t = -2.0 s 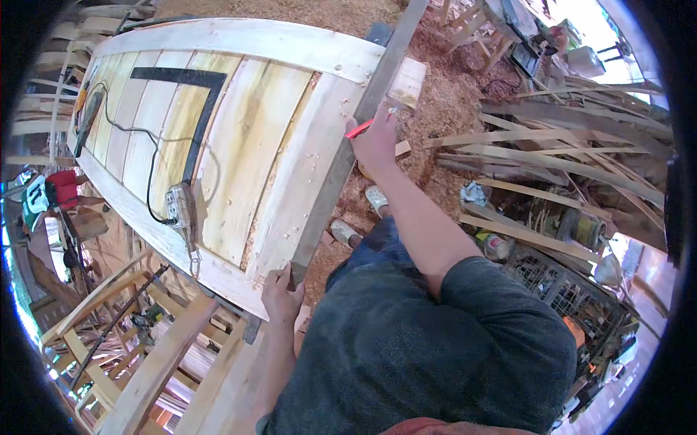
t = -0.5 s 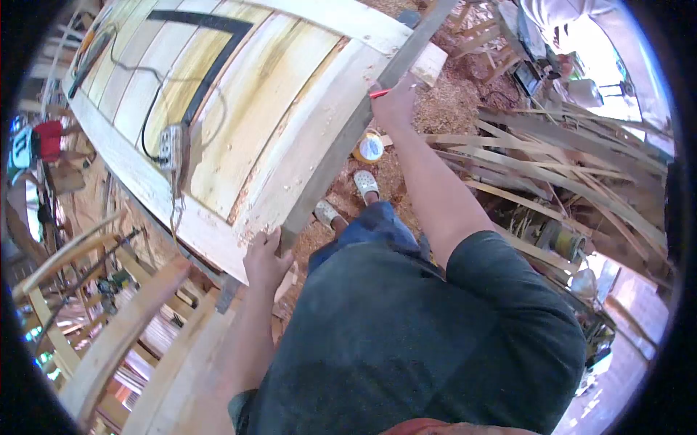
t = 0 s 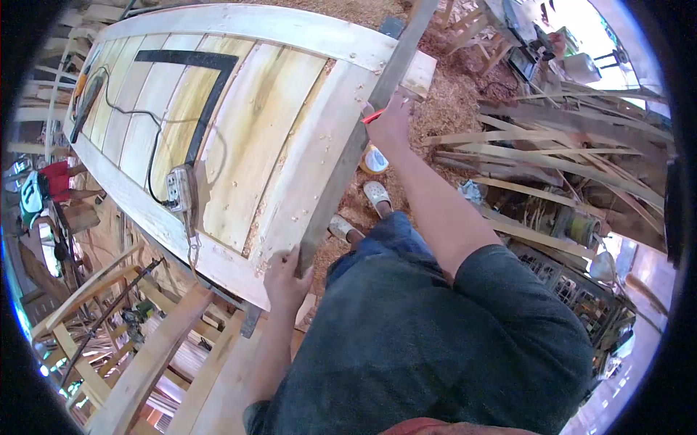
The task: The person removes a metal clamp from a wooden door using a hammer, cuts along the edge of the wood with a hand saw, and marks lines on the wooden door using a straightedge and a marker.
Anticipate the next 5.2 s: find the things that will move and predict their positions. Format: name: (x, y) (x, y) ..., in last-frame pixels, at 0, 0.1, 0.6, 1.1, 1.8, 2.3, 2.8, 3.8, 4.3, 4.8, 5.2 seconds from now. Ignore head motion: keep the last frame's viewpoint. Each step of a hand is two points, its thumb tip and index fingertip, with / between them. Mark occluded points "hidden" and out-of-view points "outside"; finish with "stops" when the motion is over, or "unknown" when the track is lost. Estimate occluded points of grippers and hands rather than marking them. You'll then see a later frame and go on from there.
long metal straightedge: (342, 174) (343, 172) (356, 144) (364, 132) (363, 132) (362, 134) (365, 130) stops
red marker pencil: (374, 116) (374, 117) (374, 117) (424, 71) (423, 59) (451, 48) (431, 68) (424, 59) (425, 54) (433, 47) (433, 61)
left hand: (312, 269)/(298, 245) (328, 236)/(317, 209) (363, 160)/(363, 139) (366, 155)/(365, 137) (364, 155)/(364, 136) (364, 156)/(365, 138) (375, 110)/(387, 86) (373, 105)/(394, 70) stops
right hand: (363, 107)/(393, 97) (364, 107)/(393, 99) (366, 107)/(392, 99) (414, 61)/(416, 77) (412, 55)/(409, 61) (432, 44)/(436, 47) (420, 72)/(422, 72) (413, 60)/(416, 65) (413, 56)/(418, 60) (418, 51)/(422, 57) (418, 60)/(420, 63)

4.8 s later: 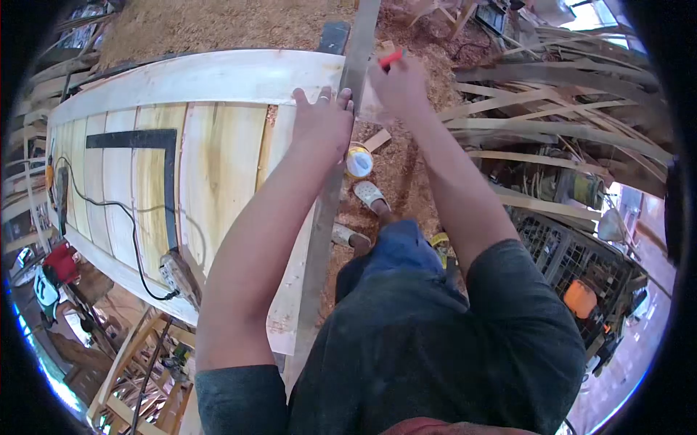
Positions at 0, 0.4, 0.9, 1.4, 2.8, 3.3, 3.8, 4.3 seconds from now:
long metal straightedge: (331, 183) (332, 186) (329, 208) (308, 306) (304, 331) (306, 328) (304, 327) (309, 316)
red marker pencil: (389, 59) (393, 81) (391, 181) (380, 331) (316, 358) (315, 375) (318, 376) (335, 349)
left hand: (331, 149)/(348, 102) (330, 154)/(349, 105) (331, 153)/(344, 107) (306, 331)/(313, 313) (299, 340)/(301, 326) (302, 341)/(303, 325) stops
right hand: (371, 69)/(378, 74) (373, 86)/(377, 88) (376, 181)/(375, 172) (371, 333)/(370, 323) (308, 359)/(316, 354) (309, 378)/(314, 372) (312, 369)/(315, 367) (327, 351)/(324, 344)

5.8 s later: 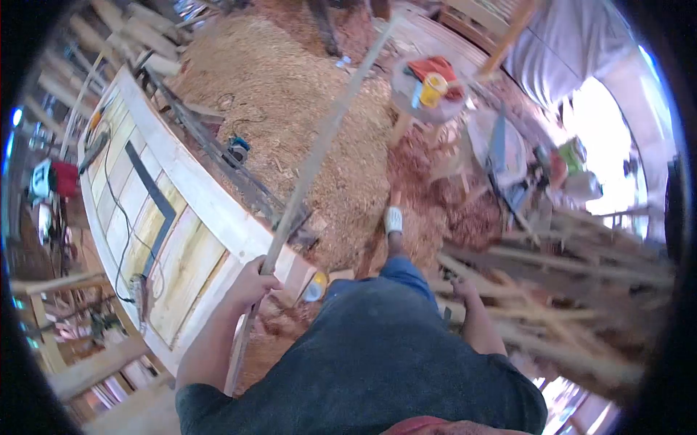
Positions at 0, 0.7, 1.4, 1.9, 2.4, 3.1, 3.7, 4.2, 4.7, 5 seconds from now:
long metal straightedge: (281, 237) (275, 125) (196, 48) (164, 35) (137, 44) (132, 51) (106, 81) stops
left hand: (279, 286)/(273, 272) (288, 133)/(284, 137) (201, 44)/(202, 53) (168, 31)/(165, 40) (144, 38)/(140, 47) (143, 35)/(140, 43) (124, 65)/(121, 72) (127, 63)/(130, 67) (123, 65)/(126, 69) (122, 64)/(124, 68)
right hand: (452, 280)/(453, 285) (373, 103)/(383, 108) (315, 41)/(320, 44) (236, 9)/(239, 8) (219, 8)/(225, 10) (120, 25)/(121, 26) (101, 47)/(103, 47) (100, 51)/(104, 52) stops

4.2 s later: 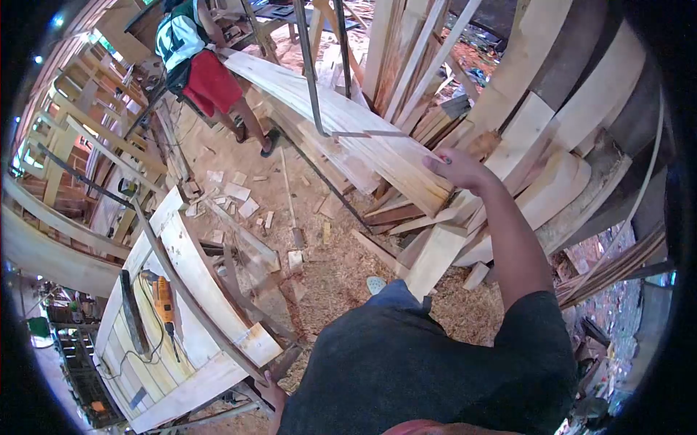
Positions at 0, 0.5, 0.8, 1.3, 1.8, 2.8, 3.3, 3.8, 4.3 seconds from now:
long metal straightedge: (218, 337) (215, 329) (218, 329) (215, 326) (215, 325) (227, 336) (220, 307) (216, 286) (210, 288)
red marker pencil: hidden (443, 162) (438, 162) (436, 165) (448, 170) (344, 237) (310, 258) (204, 250) (195, 248)
left hand: (267, 371)/(255, 377) (266, 360)/(257, 364) (267, 359)/(257, 362) (267, 360)/(257, 365) (266, 361)/(257, 366) (259, 354)/(244, 360) (245, 326)/(225, 326) (245, 319)/(225, 318) (244, 321)/(226, 319)
right hand: (423, 160)/(433, 163) (421, 166)/(428, 166) (418, 168)/(426, 166) (415, 172)/(425, 169) (429, 178)/(437, 177) (424, 279)/(434, 281) (303, 269)/(312, 263) (195, 259)/(200, 247) (189, 263)/(190, 240)

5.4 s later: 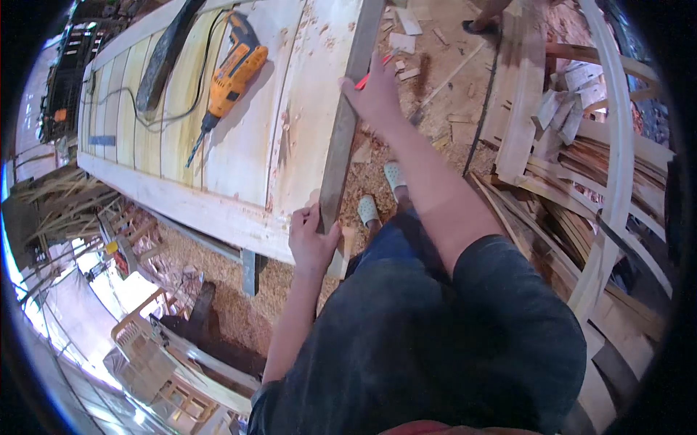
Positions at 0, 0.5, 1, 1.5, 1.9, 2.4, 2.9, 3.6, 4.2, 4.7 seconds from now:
long metal straightedge: (339, 152) (336, 161) (351, 102) (354, 85) (354, 85) (354, 82) (354, 81) (355, 78) stops
red marker pencil: (371, 74) (372, 75) (375, 76) outside outside (379, 12) (381, 8) (381, 8) outside hidden
left hand: (335, 226)/(317, 204) (337, 228)/(317, 205) (357, 136)/(344, 108) (358, 133)/(351, 106) stops
right hand: (342, 83)/(380, 53) (348, 81)/(369, 64) (344, 85)/(376, 61) outside outside (351, 16)/outside (358, 11)/outside (359, 10)/outside outside outside

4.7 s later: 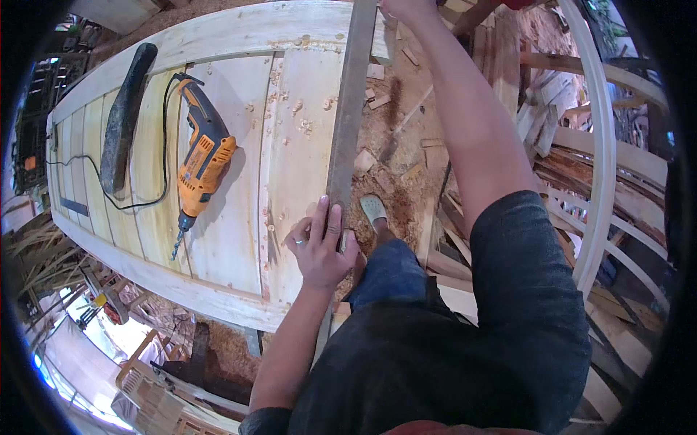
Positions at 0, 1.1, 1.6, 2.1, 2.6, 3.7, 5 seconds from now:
long metal straightedge: (341, 169) (332, 232) (326, 290) (326, 287) (327, 284) (326, 283) (319, 328)
red marker pencil: hidden (400, 291) (350, 349) (337, 352) (338, 337) (337, 349) (354, 306)
left hand: (348, 236)/(337, 207) (342, 237)/(335, 214) (316, 317)/(325, 290) (315, 317)/(323, 287) (315, 314)/(323, 284) (314, 317)/(323, 285) (320, 390)/(308, 386)
right hand: outside (387, 293)/(381, 281) (343, 355)/(342, 338) (331, 357)/(334, 349) (332, 340)/(335, 342) (330, 357)/(332, 355) (332, 309)/(334, 295)

